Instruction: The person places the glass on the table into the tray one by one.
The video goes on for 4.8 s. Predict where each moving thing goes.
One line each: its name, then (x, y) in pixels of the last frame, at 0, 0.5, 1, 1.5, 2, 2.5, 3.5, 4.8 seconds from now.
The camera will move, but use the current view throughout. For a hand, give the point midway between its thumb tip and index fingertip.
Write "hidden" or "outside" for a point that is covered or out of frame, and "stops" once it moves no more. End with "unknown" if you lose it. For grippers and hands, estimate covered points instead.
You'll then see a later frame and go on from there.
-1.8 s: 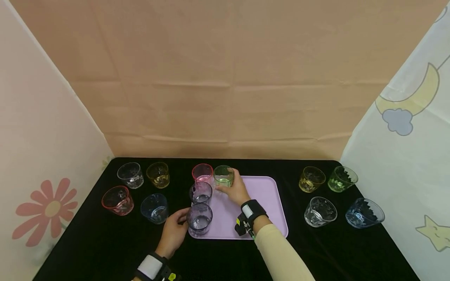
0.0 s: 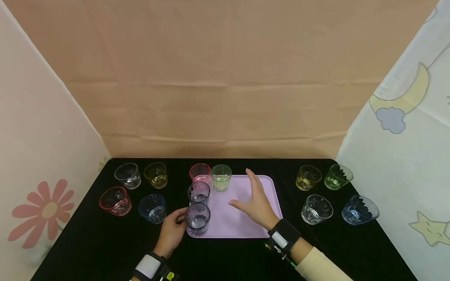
clear glass: (316, 210) (316, 210) (316, 210) (316, 209) (316, 209) (316, 209) (267, 192) (227, 198)
right hand: (243, 186) (294, 195) (333, 201) (330, 206) (323, 205) (321, 205) (268, 191) (227, 197)

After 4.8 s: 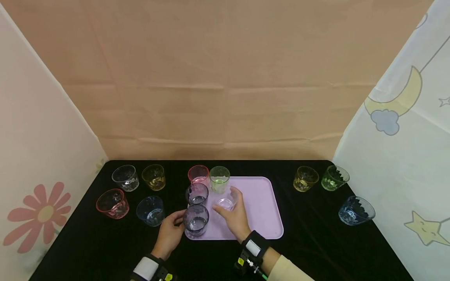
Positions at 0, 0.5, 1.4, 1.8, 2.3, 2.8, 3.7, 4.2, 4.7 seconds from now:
right hand: (225, 198) (222, 198) (221, 198) (220, 197) (221, 196) (225, 196) (290, 193) (358, 200) (394, 211)

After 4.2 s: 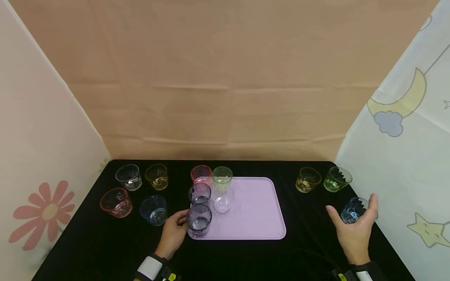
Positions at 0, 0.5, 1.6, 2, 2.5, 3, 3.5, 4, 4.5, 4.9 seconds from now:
blue glass: (357, 212) (357, 212) (359, 212) (359, 213) (356, 209) (330, 199) (290, 203) (255, 214) (243, 220) (238, 221)
right hand: (361, 202) (397, 212) (372, 207) (367, 207) (363, 204) (335, 195) (291, 201) (253, 215) (241, 222) (237, 222)

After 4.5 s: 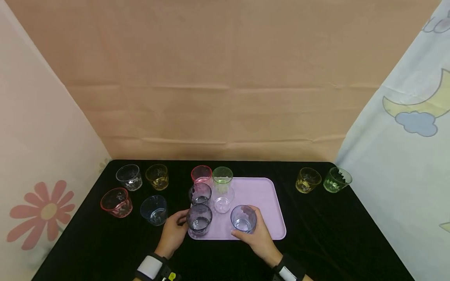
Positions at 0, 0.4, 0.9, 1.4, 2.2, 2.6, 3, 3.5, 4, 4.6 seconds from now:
blue glass: (243, 219) (239, 220) (235, 222) (229, 222) (226, 222) stops
right hand: (241, 221) (238, 222) (234, 224) (229, 225) (226, 224) stops

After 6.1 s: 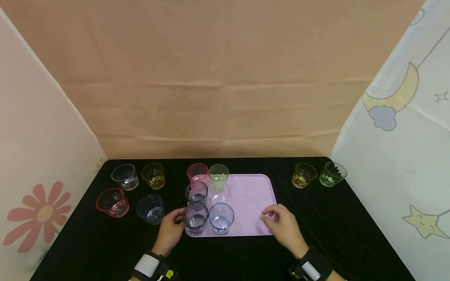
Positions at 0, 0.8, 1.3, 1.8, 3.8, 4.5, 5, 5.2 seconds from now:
blue glass: (150, 209) (150, 209) (150, 209) (150, 209) (151, 208) (152, 213) (157, 219) (167, 223)
left hand: (188, 218) (188, 218) (186, 217) (176, 226) (155, 207) (160, 214) (166, 219) (176, 224)
right hand: (266, 219) (284, 230) stops

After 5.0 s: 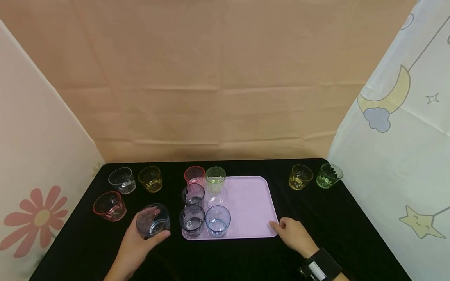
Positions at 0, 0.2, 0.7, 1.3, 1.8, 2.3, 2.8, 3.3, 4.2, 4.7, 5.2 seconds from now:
blue glass: (153, 222) (163, 226) (193, 241) (221, 251) (230, 254) (229, 256) (232, 257) (235, 256) (255, 228) (254, 207) (246, 200)
left hand: (163, 222) (173, 227) (203, 243) (223, 246) unknown
right hand: (280, 232) (282, 230) (274, 222) (250, 236) (243, 244) (235, 249) (238, 251) (242, 251) (261, 227) (260, 208) (250, 201)

